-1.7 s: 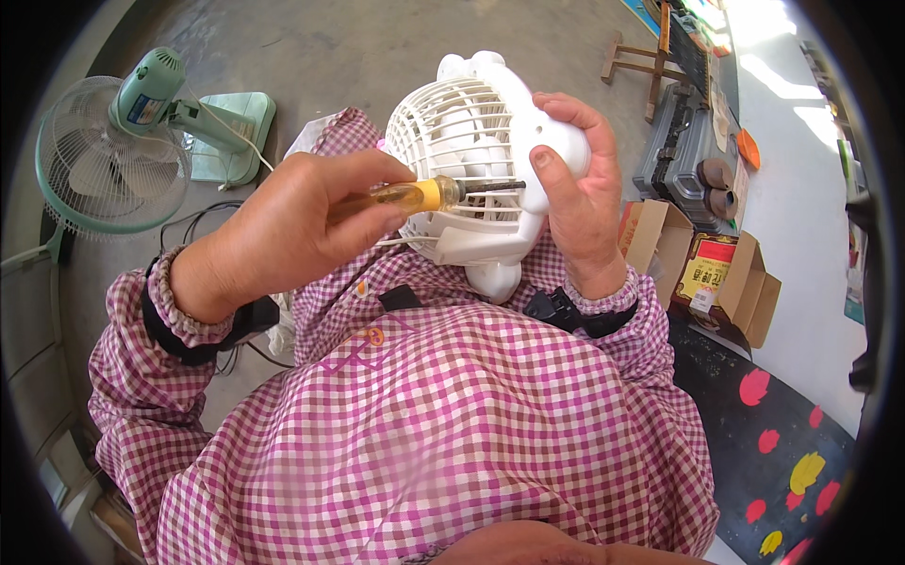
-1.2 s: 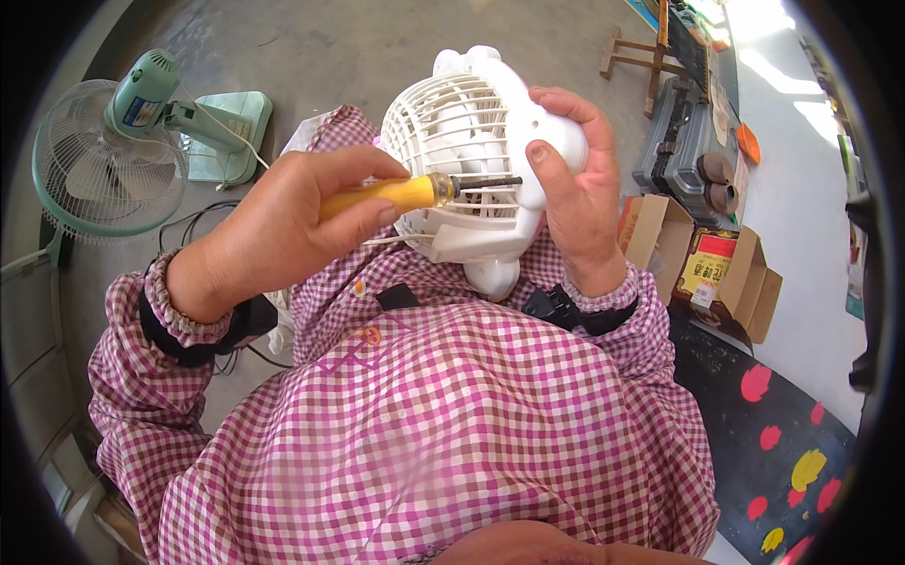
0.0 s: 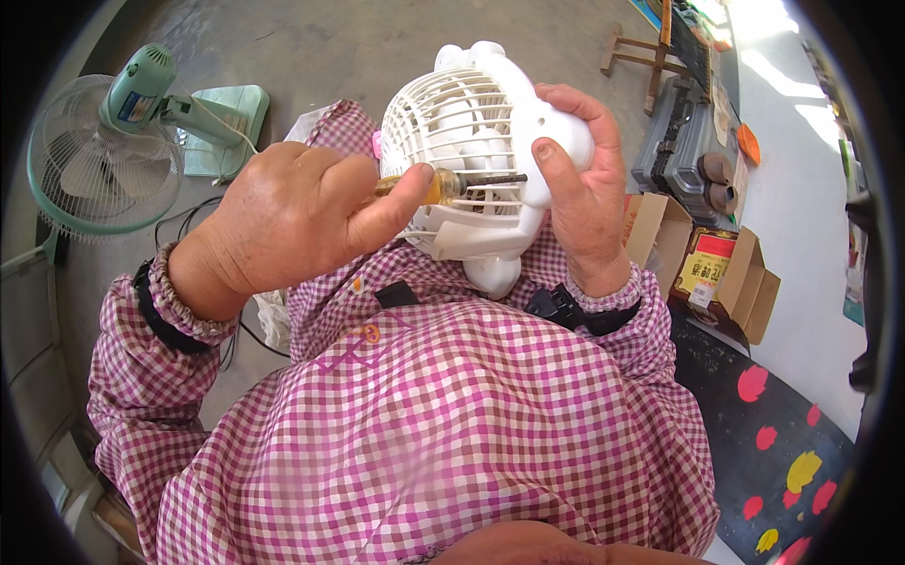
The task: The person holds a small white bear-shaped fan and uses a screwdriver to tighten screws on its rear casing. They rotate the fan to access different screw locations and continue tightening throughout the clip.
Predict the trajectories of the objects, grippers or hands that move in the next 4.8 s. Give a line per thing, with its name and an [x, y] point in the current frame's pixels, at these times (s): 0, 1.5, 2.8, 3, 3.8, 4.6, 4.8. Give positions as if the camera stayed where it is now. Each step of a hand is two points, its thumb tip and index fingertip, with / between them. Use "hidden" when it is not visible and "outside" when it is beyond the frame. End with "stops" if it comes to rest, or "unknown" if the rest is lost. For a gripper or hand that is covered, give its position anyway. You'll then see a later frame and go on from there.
white bear-shaped fan: [478, 158] [463, 166] [489, 174] [470, 165] [481, 135] [507, 147] [515, 150]
yellow-handled screwdriver: [436, 185] [363, 176] [119, 253] [137, 273] [148, 243] [156, 240] [153, 248]
left hand: [375, 206]/[418, 169] [335, 203]/[350, 172] [150, 265]/[162, 265] [171, 278]/[188, 268] [168, 240]/[180, 200] [191, 238]/[207, 198] [192, 241]/[212, 204]
right hand: [536, 145]/[550, 92] [521, 141]/[537, 88] [648, 203]/[657, 129] [660, 190]/[657, 118] [639, 172]/[604, 129] [685, 201]/[647, 140] [707, 220]/[669, 150]

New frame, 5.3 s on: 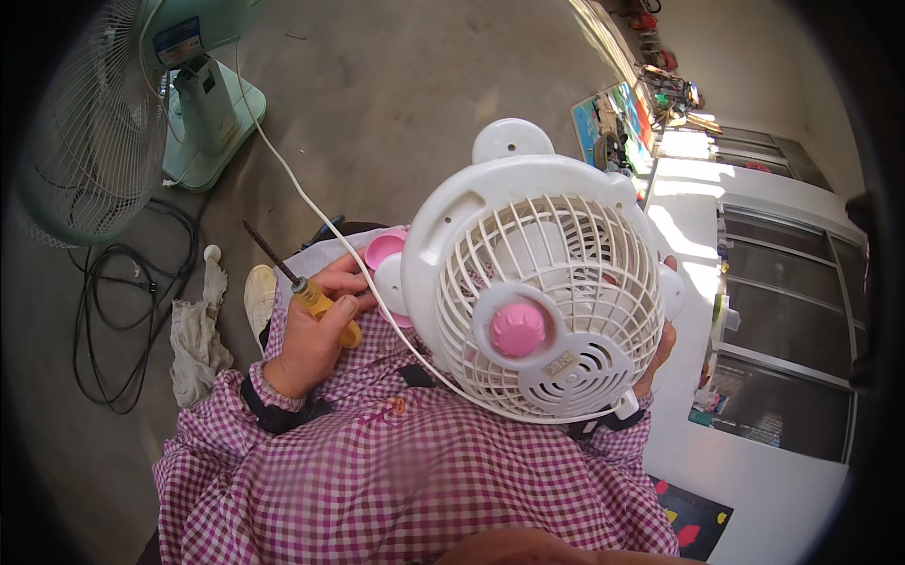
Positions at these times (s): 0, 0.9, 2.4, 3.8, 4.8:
white bear-shaped fan: [534, 282] [602, 277] [487, 266] [510, 284] [481, 292]
yellow-handled screwdriver: [307, 292] [399, 290] [363, 288] [289, 311] [184, 273]
left hand: [353, 301]/[362, 284] [443, 290]/[449, 277] [386, 301]/[390, 299] [297, 314]/[293, 305] [193, 279]/[185, 269]
right hand: [664, 319]/[649, 271] [705, 306]/[697, 253] [577, 256]/[556, 243] [604, 283]/[583, 271] [643, 308]/[623, 282]

